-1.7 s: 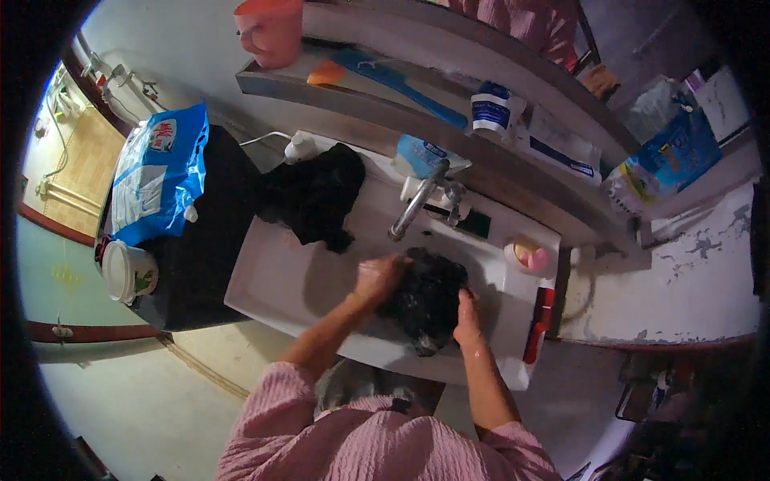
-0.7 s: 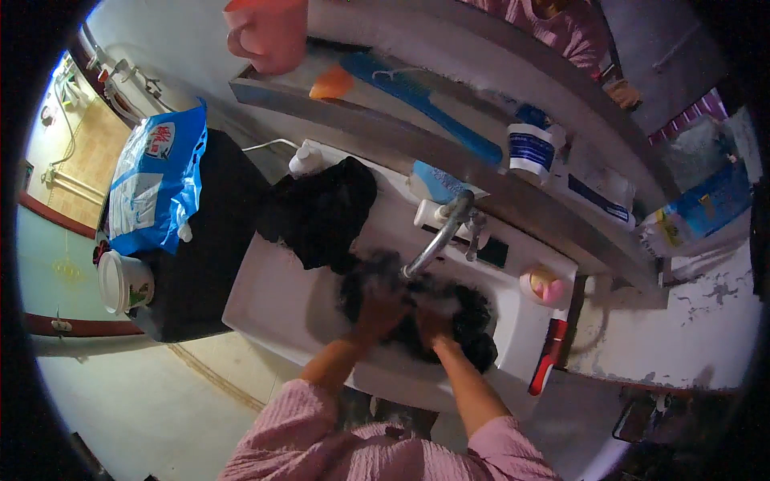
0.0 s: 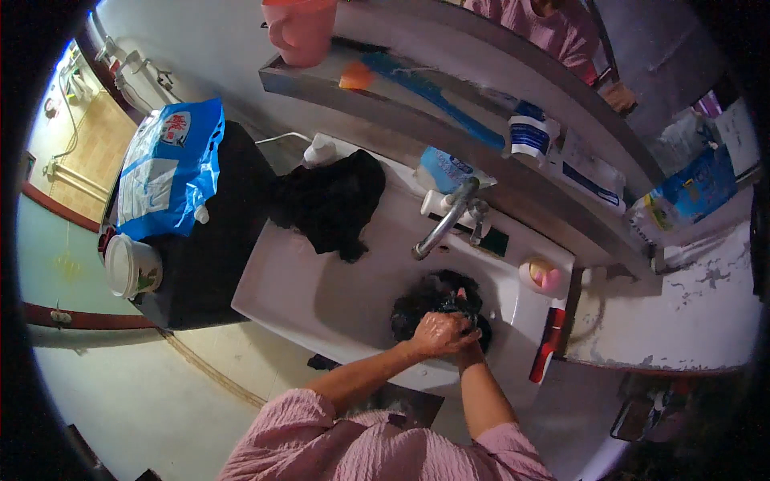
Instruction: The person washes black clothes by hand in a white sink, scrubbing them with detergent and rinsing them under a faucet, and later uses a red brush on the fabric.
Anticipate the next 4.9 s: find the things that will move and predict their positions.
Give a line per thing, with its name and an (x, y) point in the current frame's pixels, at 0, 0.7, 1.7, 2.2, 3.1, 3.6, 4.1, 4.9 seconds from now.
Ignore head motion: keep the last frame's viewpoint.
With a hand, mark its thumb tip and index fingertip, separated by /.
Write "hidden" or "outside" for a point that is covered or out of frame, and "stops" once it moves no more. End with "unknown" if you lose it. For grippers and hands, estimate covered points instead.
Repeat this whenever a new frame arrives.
wet black garment: (440, 305) (412, 304) (418, 301) (433, 314) (405, 291) (433, 296) (436, 307) (421, 291)
left hand: (476, 336)/(461, 328) (393, 303)/(389, 278) (380, 317)/(385, 309) (393, 299)/(394, 273) (353, 273)/(350, 262) (351, 301)/(353, 294) (425, 275)/(434, 281) (361, 305)/(352, 289)
right hand: (462, 299)/(442, 294) (423, 303)/(430, 286) (436, 320)/(441, 308) (468, 314)/(462, 296) (430, 274)/(441, 259) (389, 308)/(397, 299) (468, 294)/(452, 289) (390, 297)/(395, 271)

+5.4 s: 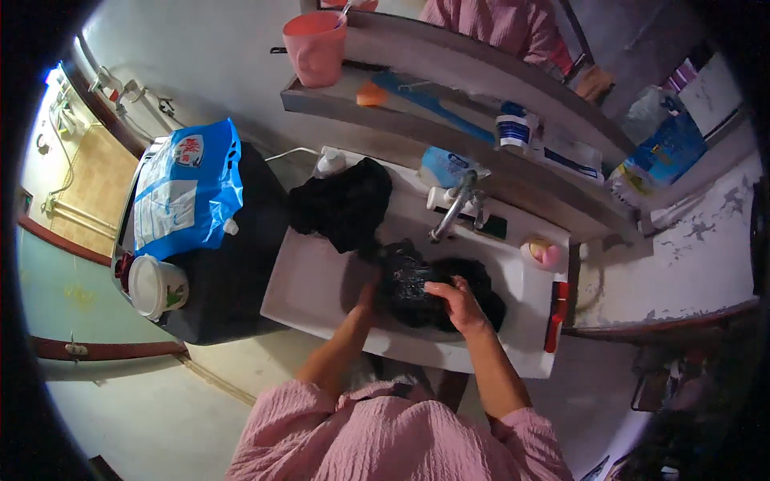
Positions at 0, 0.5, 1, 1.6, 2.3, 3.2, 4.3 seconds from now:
wet black garment: (427, 290) (452, 291) (462, 293) (459, 291) (450, 288) (453, 288) (447, 298)
left hand: (380, 266)/(396, 268) (492, 312)/(476, 303) (407, 280)/(408, 275) (378, 316)/(377, 301) (446, 315)/(436, 303) (459, 303)/(441, 306) (428, 281)/(416, 266)
right hand: (436, 284)/(430, 283) (476, 287)/(457, 281) (501, 275)/(509, 263) (403, 308)/(407, 299) (473, 297)/(483, 281) (456, 290)/(439, 287) (441, 286)/(432, 292)

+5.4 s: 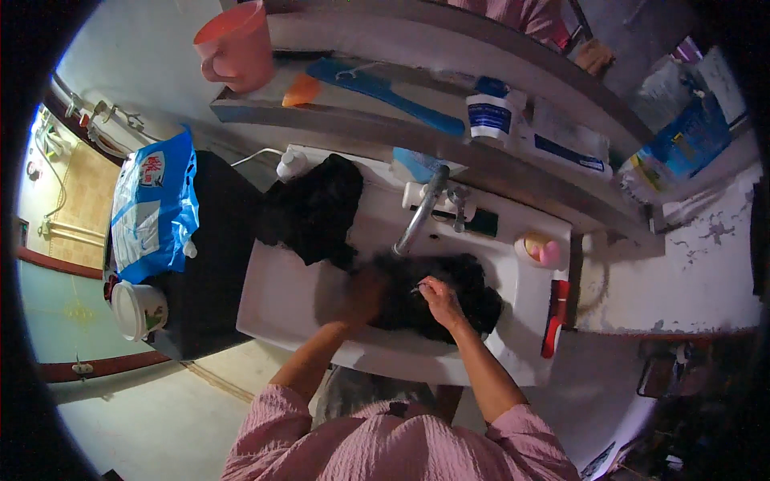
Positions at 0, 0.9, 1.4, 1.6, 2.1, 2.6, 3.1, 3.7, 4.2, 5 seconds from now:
wet black garment: (427, 295) (436, 294) (436, 289) (436, 296) (443, 291) (428, 291) (460, 305) (435, 298) (405, 297) (465, 315)
left hand: (383, 296)/(390, 280) (475, 324)/(465, 319) (461, 299)/(450, 296) (387, 278)/(379, 275) (490, 324)/(479, 313) (432, 321)/(428, 316) (426, 307)/(414, 279) (442, 307)/(440, 298) (322, 299)/(320, 280) (444, 281)/(445, 261)
right hand: (422, 290)/(420, 286) (446, 290)/(439, 280) (458, 278)/(443, 283) (446, 302)/(446, 293) (466, 283)/(456, 281) (449, 322)/(450, 292) (495, 302)/(488, 277) (466, 287)/(455, 281) (456, 286)/(466, 267) (519, 321)/(519, 290)

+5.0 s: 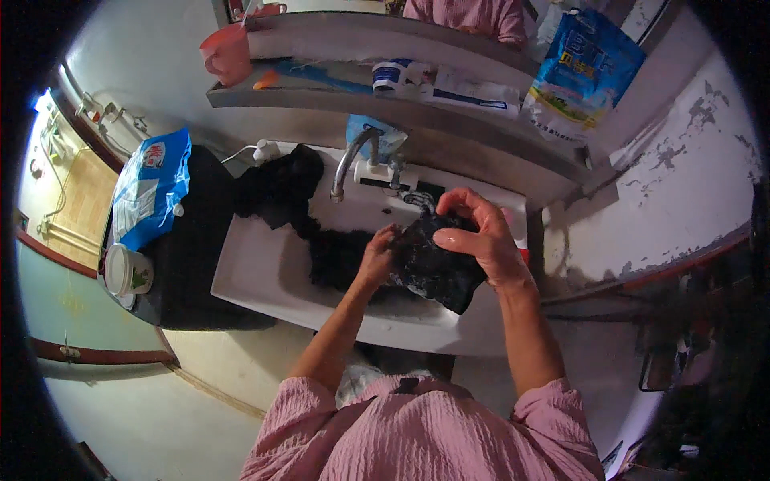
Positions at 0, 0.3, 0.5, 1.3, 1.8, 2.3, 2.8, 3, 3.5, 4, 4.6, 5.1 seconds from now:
wet black garment: (409, 262) (375, 265) (380, 270) (418, 256) (380, 269) (386, 270) (377, 263) (392, 265) (373, 265) (367, 266) stops
left hand: (397, 244)/(398, 227) (418, 255)/(423, 249) (454, 300)/(457, 286) (411, 265)/(413, 245) (459, 296)/(447, 292) (370, 261)/(358, 259) (441, 288)/(433, 270) (407, 244)/(401, 248) (410, 286)/(405, 283) (427, 270)/(423, 275) (397, 264)/(397, 268) (390, 273)/(384, 269)
right hand: (442, 238)/(441, 213) (446, 260)/(437, 256) (436, 268)/(425, 263) (453, 224)/(450, 201) (438, 264)/(421, 266) (438, 274)/(439, 259) (444, 267)/(431, 266) (444, 269)/(440, 260) (427, 275)/(425, 275) (429, 273)/(432, 265) (409, 283)/(406, 277) (419, 276)/(414, 272)

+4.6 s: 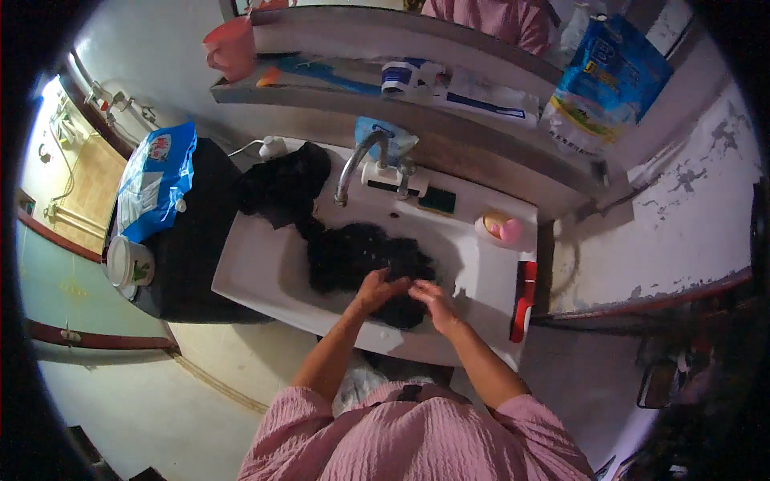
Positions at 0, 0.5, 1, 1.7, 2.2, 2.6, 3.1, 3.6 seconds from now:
wet black garment: (373, 265) (370, 265) (380, 267) (376, 272) (396, 273) (400, 275) (386, 271) (372, 270)
red scrub brush: (522, 301) (522, 301) (522, 301) (522, 301) (522, 301) (525, 294) (507, 300) (403, 266)
left hand: (402, 269)/(401, 273) (395, 277)/(389, 273) (406, 299)/(401, 287) (364, 281)/(352, 271) (373, 275)/(365, 257) (382, 286)/(382, 267) (365, 296)/(365, 281) (404, 273)/(404, 266)
right hand: (413, 289)/(411, 282) (424, 282)/(419, 278) (434, 302)/(435, 272) (429, 323)/(435, 315) (452, 313)/(462, 303) (511, 316)/(528, 311) (498, 311)/(509, 311) (406, 299)/(405, 289)

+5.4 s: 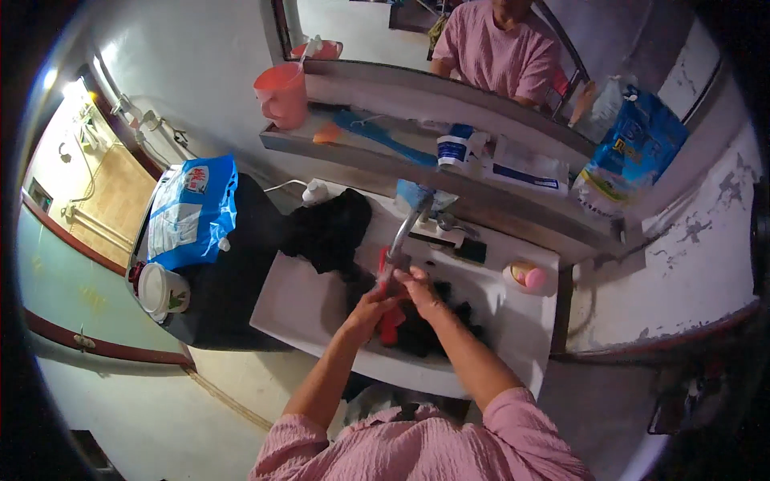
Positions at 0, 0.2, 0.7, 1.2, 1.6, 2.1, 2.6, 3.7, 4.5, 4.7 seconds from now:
red scrub brush: (386, 295) (386, 284) (367, 293) (364, 297) (337, 311) (364, 382) (255, 405) outside outside hidden
left hand: (391, 300)/(395, 299) (387, 297)/(389, 297) (356, 304)/(358, 288) (366, 310)/(365, 316) (361, 315)/(362, 316) (373, 363)/(382, 368) (302, 388)/(308, 381) outside (294, 392)/(298, 392) (321, 379)/(323, 379)
right hand: (398, 271)/(395, 271) (441, 256)/(446, 247) (459, 246)/(464, 230) (437, 291)/(430, 279) (402, 329)/(400, 322) (371, 342)/(368, 338) (290, 346)/(288, 341) (290, 416)/(287, 408) (425, 325)/(433, 306) (435, 348)/(442, 322)

